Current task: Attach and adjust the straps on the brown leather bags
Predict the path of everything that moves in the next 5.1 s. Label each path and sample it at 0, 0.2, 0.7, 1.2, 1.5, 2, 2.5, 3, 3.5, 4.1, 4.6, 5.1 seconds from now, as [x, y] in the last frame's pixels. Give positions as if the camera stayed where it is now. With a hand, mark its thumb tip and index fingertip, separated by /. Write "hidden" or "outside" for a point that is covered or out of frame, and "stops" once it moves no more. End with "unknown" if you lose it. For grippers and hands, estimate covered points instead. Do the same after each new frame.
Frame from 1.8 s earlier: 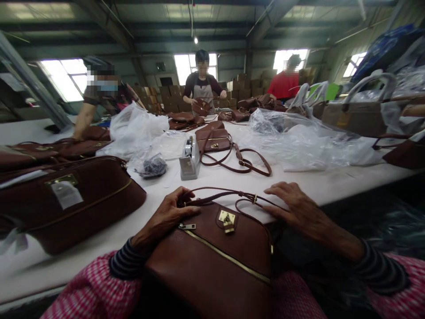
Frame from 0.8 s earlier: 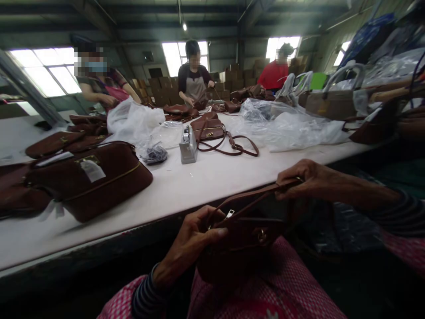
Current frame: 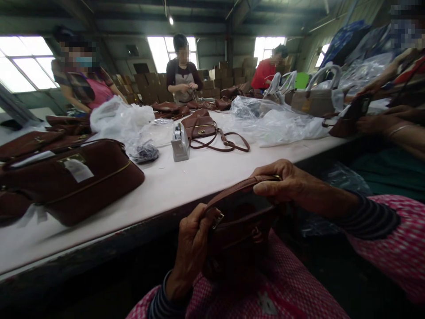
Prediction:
brown leather bag with strap: [238, 237] [242, 238] [236, 238] [232, 243] [236, 246] [242, 237] [230, 230] [221, 223] [226, 223] [230, 234] [218, 230] [225, 231]
left hand: [216, 209]/[219, 222] [227, 223]/[222, 227] [215, 229]/[207, 234] [206, 221]/[201, 223] [206, 217]/[203, 219] [218, 216]/[217, 216] [244, 167]/[243, 169] [229, 158]/[228, 169] [210, 150]/[209, 163] [200, 147]/[205, 155] [192, 153]/[193, 162] [223, 164]/[221, 168]
right hand: [253, 192]/[250, 195] [252, 188]/[250, 191] [270, 205]/[260, 198] [274, 203]/[268, 210] [278, 206]/[271, 211] [280, 188]/[273, 195] [248, 154]/[245, 164] [232, 160]/[232, 163] [255, 186]/[255, 193] [257, 183]/[251, 176] [271, 180]/[268, 185] [310, 205]/[306, 204]

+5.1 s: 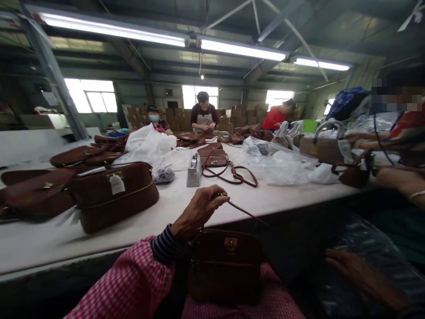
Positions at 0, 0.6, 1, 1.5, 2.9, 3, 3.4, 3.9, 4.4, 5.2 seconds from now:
brown leather bag with strap: [227, 266] [233, 260] [229, 262] [226, 278] [231, 259] [231, 259] [228, 260] [243, 240] [228, 268] [227, 266]
left hand: [231, 197]/[229, 200] [240, 214]/[239, 199] [217, 232]/[218, 227] [202, 243]/[204, 241] [245, 206]/[244, 209] [240, 207]/[240, 208] [230, 216]/[239, 212] [232, 220]/[240, 217] [227, 214]/[231, 214] [226, 211]/[231, 216]
right hand: [324, 259]/[320, 257] [244, 200]/[240, 200] [260, 214]/[259, 218] [254, 240]/[248, 239] [246, 208]/[244, 205] [244, 208]/[242, 206] [238, 211]/[236, 209] [236, 210]/[236, 209] [232, 214]/[232, 213] [230, 208]/[229, 210]

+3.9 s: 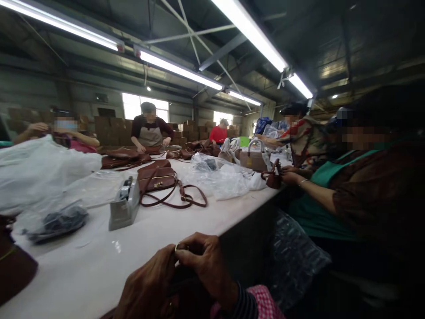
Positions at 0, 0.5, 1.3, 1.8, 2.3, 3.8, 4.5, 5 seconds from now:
brown leather bag with strap: [186, 297] outside outside outside outside outside outside outside
left hand: [173, 268]/[183, 259] [167, 260]/[173, 257] [164, 258]/[173, 261] [173, 252]/[180, 255] [162, 253]/[170, 264] [161, 266]/[148, 280] outside/[146, 281] [154, 318]/[160, 287]
right hand: [176, 253]/[177, 251] [172, 261]/[172, 258] [168, 253]/[169, 255] [174, 245]/[175, 248] [169, 245]/[172, 250] [166, 255]/[172, 260] [185, 229]/[188, 231] [196, 216]/[201, 219]

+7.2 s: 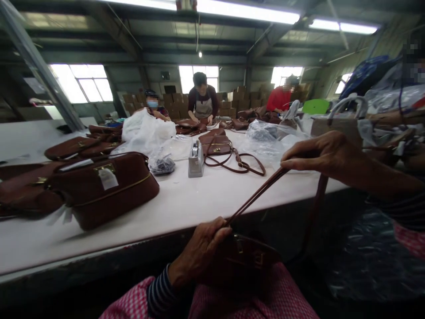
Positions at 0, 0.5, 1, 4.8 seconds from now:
brown leather bag with strap: [242, 261] [240, 257] [219, 240] [219, 136]
left hand: [226, 228]/[228, 238] [229, 228]/[233, 232] [193, 204]/[201, 202] unknown
right hand: [281, 165]/[282, 166] [281, 156]/[281, 160] [288, 181]/[280, 182] unknown

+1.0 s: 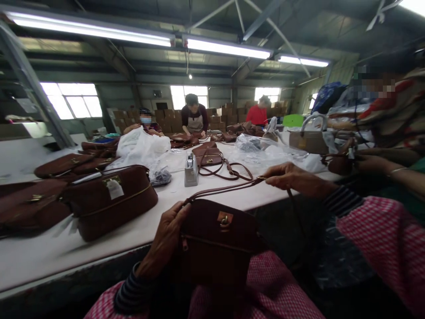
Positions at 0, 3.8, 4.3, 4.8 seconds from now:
brown leather bag with strap: [216, 248] [211, 148] stops
brown leather bag with strap: [32, 206] hidden outside hidden

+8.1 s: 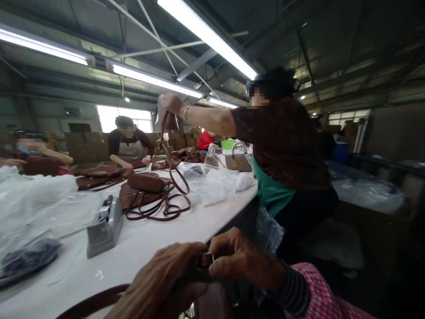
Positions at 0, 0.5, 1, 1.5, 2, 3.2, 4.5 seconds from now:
brown leather bag with strap: [203, 303] outside outside outside outside outside outside
left hand: [197, 282]/[196, 250] [201, 254]/[202, 259] [192, 274]/[198, 271] [210, 283]/[212, 283] [216, 285]/[217, 283] [218, 272]/[216, 277] [222, 296]/[221, 307]
right hand: [211, 277]/[212, 273] [204, 262]/[198, 256] [198, 280]/[192, 265] [214, 293]/[210, 278] [223, 286]/[216, 276] [218, 263]/[220, 270] [257, 273]/[255, 275]

